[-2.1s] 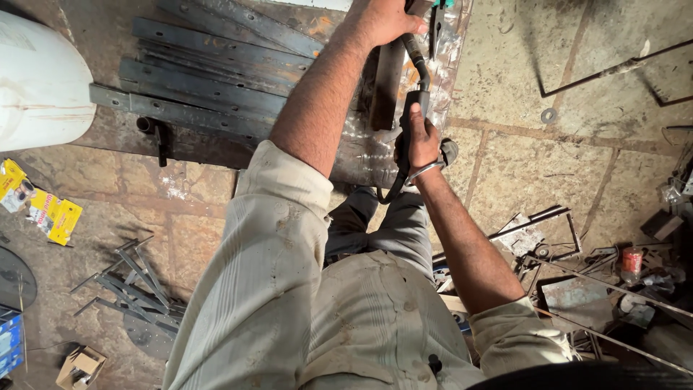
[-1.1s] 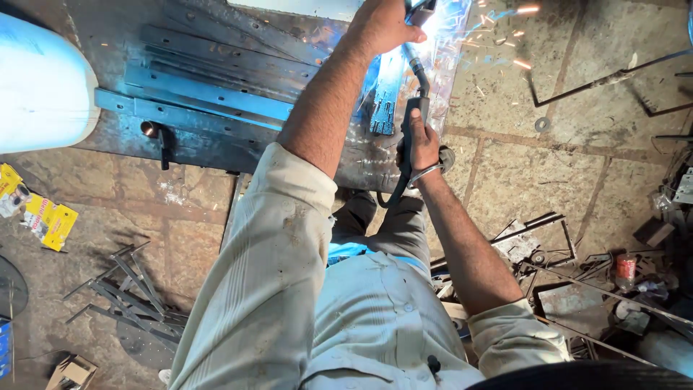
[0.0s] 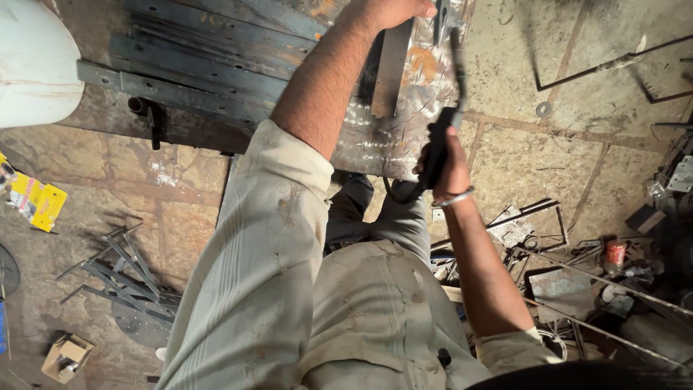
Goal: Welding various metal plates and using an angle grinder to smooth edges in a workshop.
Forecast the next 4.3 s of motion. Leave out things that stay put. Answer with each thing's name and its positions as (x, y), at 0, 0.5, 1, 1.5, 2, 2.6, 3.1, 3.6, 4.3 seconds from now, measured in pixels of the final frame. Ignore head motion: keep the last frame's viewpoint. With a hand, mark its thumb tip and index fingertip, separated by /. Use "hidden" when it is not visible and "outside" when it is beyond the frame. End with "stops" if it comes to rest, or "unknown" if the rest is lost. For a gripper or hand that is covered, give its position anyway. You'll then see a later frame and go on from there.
black welding torch: (448, 119) (426, 128) (398, 90) (430, 71) (433, 75) (435, 80) stops
left hand: (429, 10)/outside (371, 56)/(366, 50) (380, 68)/(398, 82) (424, 69)/(423, 68) (427, 65)/(426, 67) (429, 67)/(435, 70) (435, 84)/(435, 84) (436, 71)/(433, 76) (435, 72)/(436, 81)
right hand: (455, 130)/(429, 129) (432, 149)/(422, 135) (401, 116)/(413, 108) (420, 94)/(445, 79) (423, 92)/(445, 86) (425, 98)/(444, 93) (436, 100)/(444, 100) (438, 91)/(447, 93) (437, 91)/(442, 95)

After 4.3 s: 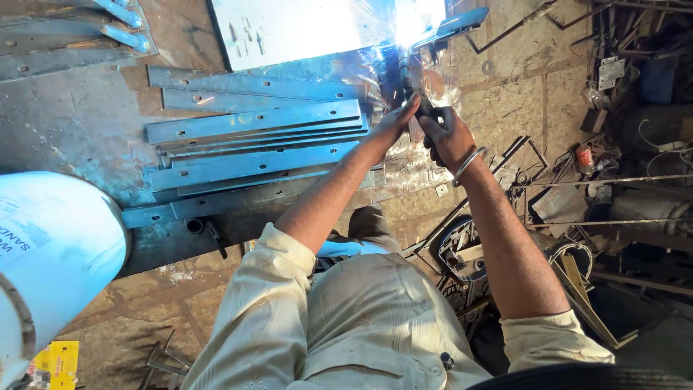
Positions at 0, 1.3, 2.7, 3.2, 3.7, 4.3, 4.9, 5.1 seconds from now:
black welding torch: (422, 104) (414, 105) (409, 101) (406, 104) (405, 104) (405, 101) (403, 100) (400, 100)
left hand: (416, 100)/(418, 101) (418, 105)/(424, 109) (396, 122)/(418, 99) (397, 124)/(417, 103) (397, 127)/(415, 104) (397, 122)/(416, 99) (393, 121)/(413, 100) (391, 122)/(409, 100)
right hand: (423, 118)/(428, 118) (423, 123)/(426, 122) (418, 116)/(422, 120) (415, 118)/(418, 121) (414, 119)/(417, 122) (416, 113)/(416, 116) (413, 113)/(411, 113) (409, 112)/(409, 113)

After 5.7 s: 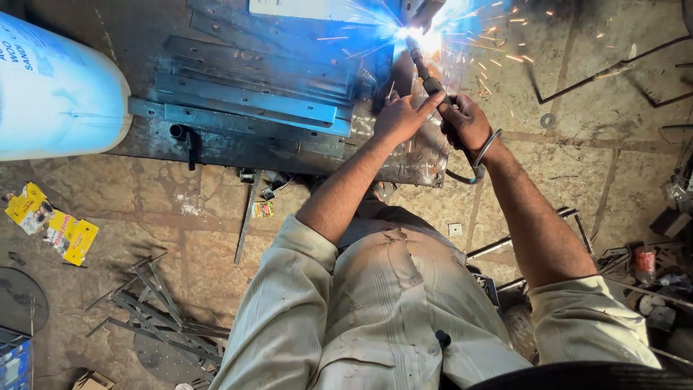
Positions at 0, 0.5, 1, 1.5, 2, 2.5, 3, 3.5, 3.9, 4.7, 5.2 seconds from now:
black welding torch: (435, 90) (437, 85) (481, 95) (523, 58) (467, 33) (468, 16) (442, 5) (429, 11) stops
left hand: (433, 103)/(412, 97) (442, 102)/(431, 90) (447, 104)/(420, 96) (443, 79)/(423, 71) (434, 47)/(439, 48) (444, 42)/(423, 39) (434, 24)/(416, 33) (418, 39)/(408, 40) stops
right hand: (442, 104)/(441, 104) (442, 97)/(444, 99) (487, 107)/(483, 103) (531, 75)/(531, 63) (479, 50)/(488, 28) (486, 28)/outside (474, 13)/outside (450, 24)/outside (443, 27)/outside stops

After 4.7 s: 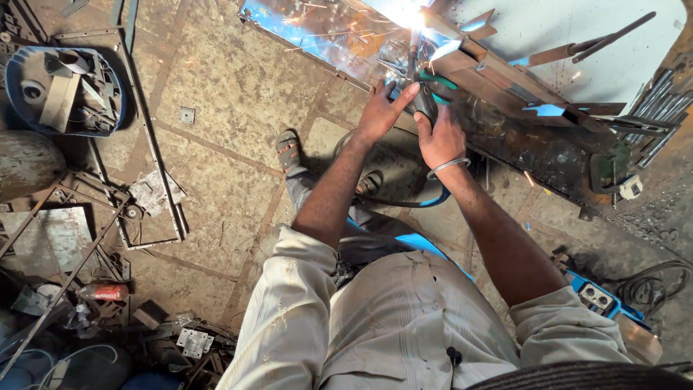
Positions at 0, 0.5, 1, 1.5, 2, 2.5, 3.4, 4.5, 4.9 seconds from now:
right hand: (417, 114)/(437, 102) (419, 114)/(437, 103) (419, 114)/(436, 102) (420, 116)/(436, 105) (419, 115)/(434, 104) (419, 114)/(433, 105) (421, 113)/(436, 104) (426, 116)/(431, 108) (423, 112)/(421, 124)

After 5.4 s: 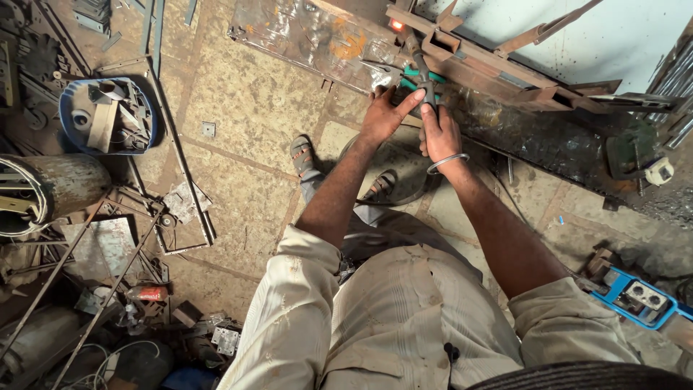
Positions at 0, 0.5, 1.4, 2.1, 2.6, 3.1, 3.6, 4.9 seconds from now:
black welding torch: (428, 96) (428, 94) (427, 95) (426, 98) (425, 95) (425, 97) (425, 94) (432, 117)
left hand: (423, 97)/(393, 86) (420, 96)/(390, 88) (419, 95)/(405, 92) (418, 102)/(391, 87) (420, 97)/(391, 89) (419, 101)/(392, 89) (417, 97)/(395, 90) (392, 97)/(380, 87)
right hand: (425, 105)/(425, 120) (424, 104)/(425, 117) (423, 105)/(421, 120) (422, 109)/(421, 122) (422, 105)/(422, 117) (421, 108)/(420, 117) (421, 106)/(421, 119) (432, 130)/(427, 135)

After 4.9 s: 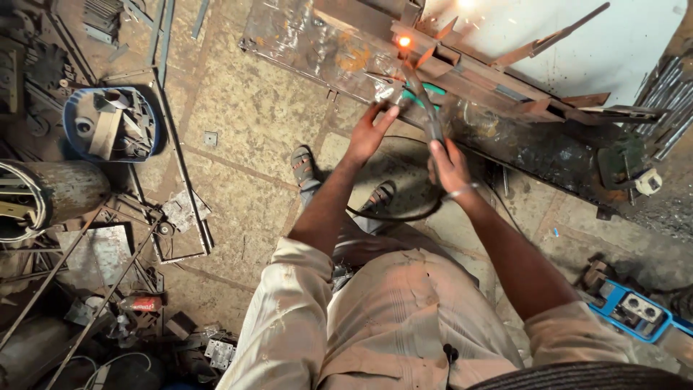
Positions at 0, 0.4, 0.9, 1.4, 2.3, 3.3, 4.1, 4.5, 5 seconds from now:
black welding torch: (434, 130) (488, 176) (518, 221) (641, 154) (627, 137) (672, 107) stops
small rusty metal plate: hidden hidden hidden hidden hidden hidden (464, 115) (451, 120) (468, 139)
left hand: (395, 111)/(384, 101) (376, 122)/(358, 117) (404, 110)/(392, 103) (435, 107)/(420, 98) (518, 31)/(503, 5) (464, 55)/(445, 44) (468, 33)/(448, 19) (469, 30)/(449, 16) (432, 15)/outside
right hand: (434, 142)/(430, 147) (490, 190)/(496, 180) (512, 231)/(515, 230) (624, 167)/(608, 176) (623, 152)/(633, 149) (544, 85)/(523, 68) (450, 116)/(475, 100) (456, 128)/(466, 119) (531, 157)/(539, 154)

